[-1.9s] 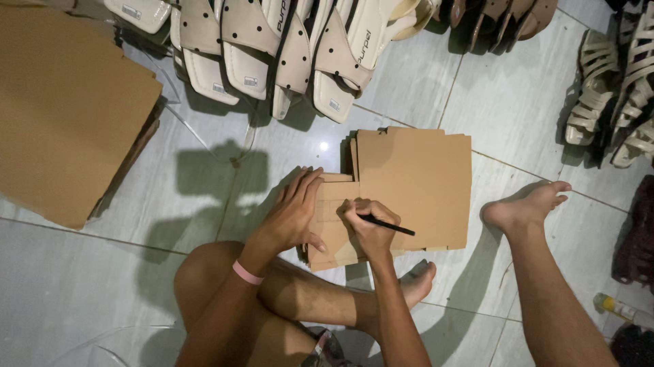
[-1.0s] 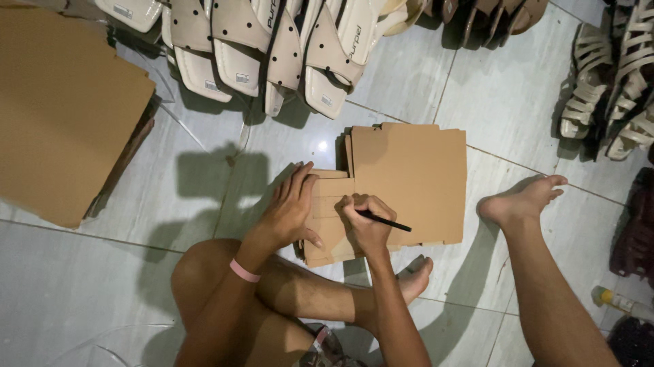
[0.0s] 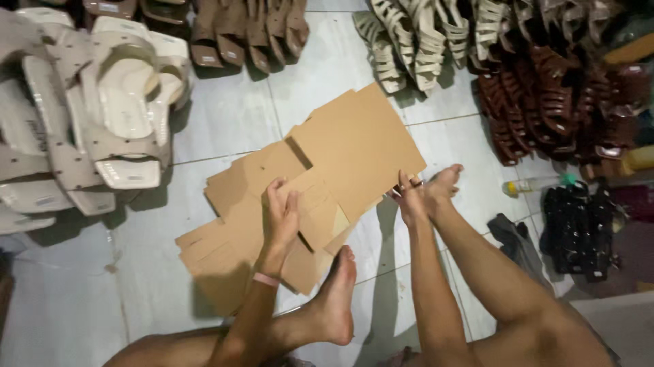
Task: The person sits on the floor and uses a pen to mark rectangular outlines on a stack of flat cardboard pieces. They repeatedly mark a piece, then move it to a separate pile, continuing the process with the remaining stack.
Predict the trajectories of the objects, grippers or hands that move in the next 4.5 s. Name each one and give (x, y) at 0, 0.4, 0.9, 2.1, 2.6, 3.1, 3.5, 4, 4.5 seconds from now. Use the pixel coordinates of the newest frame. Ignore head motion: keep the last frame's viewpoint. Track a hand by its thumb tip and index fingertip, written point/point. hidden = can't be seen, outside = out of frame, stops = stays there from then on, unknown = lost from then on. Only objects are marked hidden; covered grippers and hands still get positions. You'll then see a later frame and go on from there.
black pen: (407, 188) (447, 189) (416, 192) (255, 224) (251, 219) stops
flat brown cardboard piece: (342, 163) (409, 146) (390, 141) stops
left hand: (296, 187)/(282, 173) (307, 267)/(290, 217) (282, 266)/(251, 214) (213, 279)/(169, 224) (210, 275)/(168, 223) stops
right hand: (407, 173)/(404, 172) (444, 176)/(439, 172) (412, 188)/(410, 191) (214, 221)/(224, 224) (215, 218)/(226, 223) (216, 217)/(225, 220) (218, 216)/(231, 220) (212, 227)/(224, 228) (214, 223)/(228, 228)

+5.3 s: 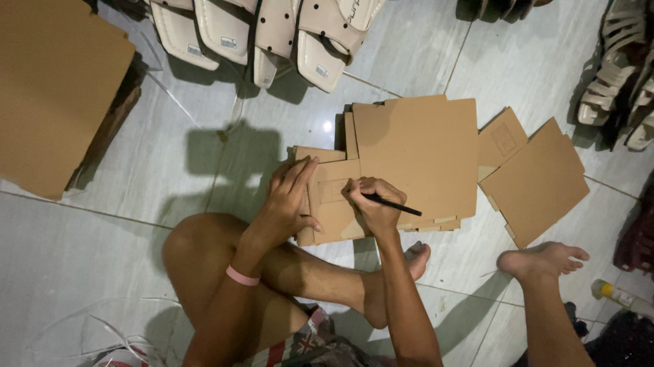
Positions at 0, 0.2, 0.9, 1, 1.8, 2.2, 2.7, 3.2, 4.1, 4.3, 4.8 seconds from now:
black pen: (389, 204) (395, 202) (419, 205) (458, 226) (571, 259) (569, 227) (379, 200) (369, 203) (460, 201) (480, 218) (489, 230)
flat brown cardboard piece: (403, 168) (403, 168) (403, 168) (411, 170) (539, 178) (539, 169) stops
flat brown cardboard piece: hidden hidden hidden hidden (393, 181) (393, 181) (393, 181) (397, 164) (394, 167) (407, 170) (404, 167)
left hand: (321, 232)/(316, 161) (321, 232)/(316, 161) (326, 232)/(309, 162) (335, 232)/(322, 170) (438, 232)/(438, 197) (336, 238)/(318, 176) (315, 190)/(294, 157) (304, 175)/(295, 152) (312, 182)/(294, 162) (332, 206)/(305, 166) (387, 249)/(391, 202)
right hand: (354, 182)/(362, 192) (354, 182)/(362, 193) (385, 183)/(391, 191) (448, 181)/(447, 180) (593, 267)/(581, 254) (544, 226)/(564, 232) (365, 184)/(345, 178) (333, 178)/(344, 182) (466, 183)/(471, 179) (479, 198)/(486, 187) (496, 212)/(503, 196)

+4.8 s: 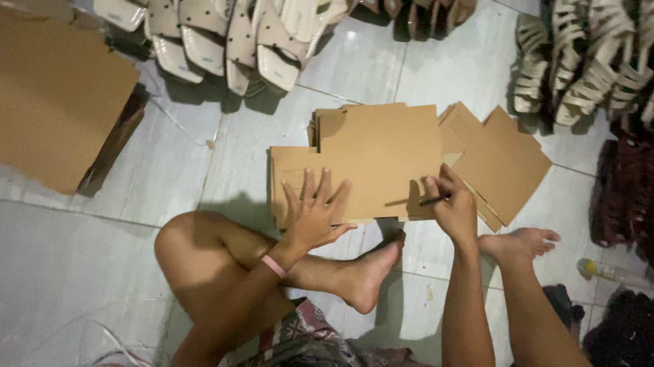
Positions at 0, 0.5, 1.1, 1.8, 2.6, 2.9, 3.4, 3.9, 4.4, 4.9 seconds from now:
black pen: (437, 200) (460, 198) (357, 238) (438, 210) (388, 236) (471, 230) (364, 193) (348, 179) stops
flat brown cardboard piece: (366, 166) (370, 171) (372, 160) (370, 167) (376, 155) (369, 164) stops
left hand: (355, 229)/(349, 184) (358, 221)/(356, 201) (351, 209)/(361, 192) (353, 226)/(383, 223) (352, 213)/(371, 189) (341, 242)/(347, 224) (310, 206)/(275, 146) (299, 196)/(282, 141) (292, 182)/(281, 157) (288, 179)/(281, 160)
right hand: (437, 180)/(443, 170) (458, 179)/(456, 170) (367, 225)/(358, 213) (446, 200)/(448, 199) (389, 226)/(388, 208) (483, 227)/(484, 218) (334, 184)/(338, 179) (315, 165)/(325, 171) stops

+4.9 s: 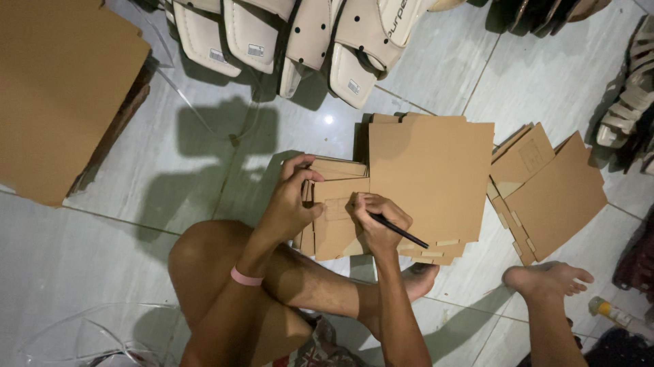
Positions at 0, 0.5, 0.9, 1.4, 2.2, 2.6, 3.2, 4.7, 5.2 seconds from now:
black pen: (395, 228) (397, 227) (395, 232) (393, 231) (398, 230) (398, 229) (414, 226) (443, 251) (383, 225)
left hand: (323, 208)/(319, 183) (323, 208)/(318, 184) (324, 207)/(318, 185) (323, 208)/(317, 184) (323, 207)/(318, 184) (322, 207)/(316, 185) (319, 203)/(316, 185) (331, 221)/(313, 171) (330, 210)/(312, 171)
right hand: (358, 196)/(362, 208) (359, 199)/(364, 210) (354, 207)/(361, 217) (354, 205)/(363, 216) (357, 205)/(366, 217) (356, 205)/(364, 215) (373, 208)/(380, 216) (427, 228)/(427, 220) (349, 195)/(357, 203)

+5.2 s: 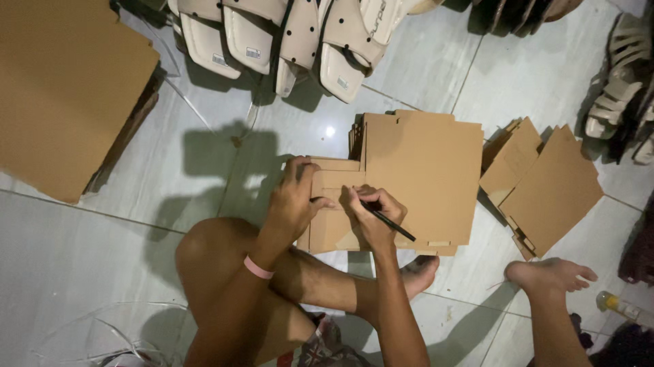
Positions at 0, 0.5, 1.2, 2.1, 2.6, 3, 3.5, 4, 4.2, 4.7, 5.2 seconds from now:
black pen: (386, 219) (388, 217) (391, 215) (389, 219) (390, 221) (394, 219) (394, 217) (402, 219) (471, 242) (557, 276) (559, 272)
flat brown cardboard piece: (409, 187) (409, 187) (409, 187) (409, 187) (409, 187) (409, 187) (409, 187) (409, 187) (414, 186) (491, 189) (539, 192)
left hand: (335, 206)/(317, 169) (333, 207)/(319, 171) (332, 208)/(319, 173) (334, 208)/(321, 173) (335, 207)/(322, 172) (336, 207)/(321, 171) (334, 205)/(321, 170) (328, 202)/(315, 171) (326, 201)/(312, 180) (398, 222)/(396, 194) (333, 212)/(307, 190)
right hand: (353, 191)/(360, 198) (355, 191)/(362, 202) (357, 192)/(364, 202) (352, 197)/(361, 207) (356, 195)/(364, 207) (359, 194)/(367, 206) (357, 194)/(367, 206) (367, 202)/(374, 209) (475, 213)/(472, 212) (565, 254)/(549, 238) (594, 272)/(580, 264)

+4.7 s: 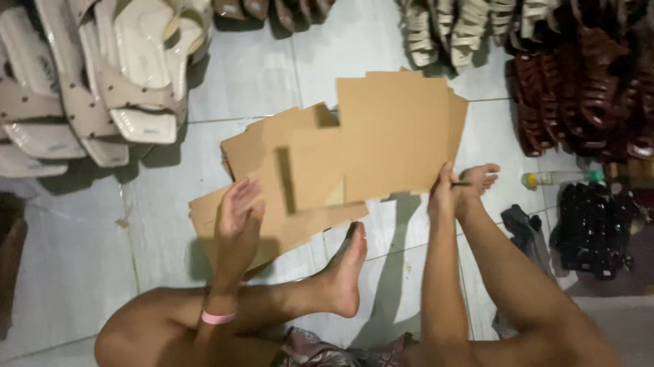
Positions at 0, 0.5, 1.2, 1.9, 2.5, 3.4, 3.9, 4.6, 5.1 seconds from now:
black pen: (458, 183) (460, 180) (281, 220) (278, 215) (279, 213) (274, 216) (277, 217) (280, 212) (278, 209)
flat brown cardboard piece: (378, 143) (412, 124) stops
flat brown cardboard piece: (268, 194) (291, 190) (285, 183) (279, 178) stops
left hand: (256, 208)/(248, 187) (220, 229)/(190, 223) (219, 217)/(206, 216) (218, 221)/(200, 221) (216, 220)/(197, 221) stops
right hand: (451, 162)/(437, 157) (479, 164)/(472, 164) (239, 209)/(249, 210) (240, 205)/(254, 212) (243, 205)/(256, 212) (236, 211)/(250, 216) (239, 210)/(253, 217) (238, 208)/(253, 215) (237, 205)/(253, 212)

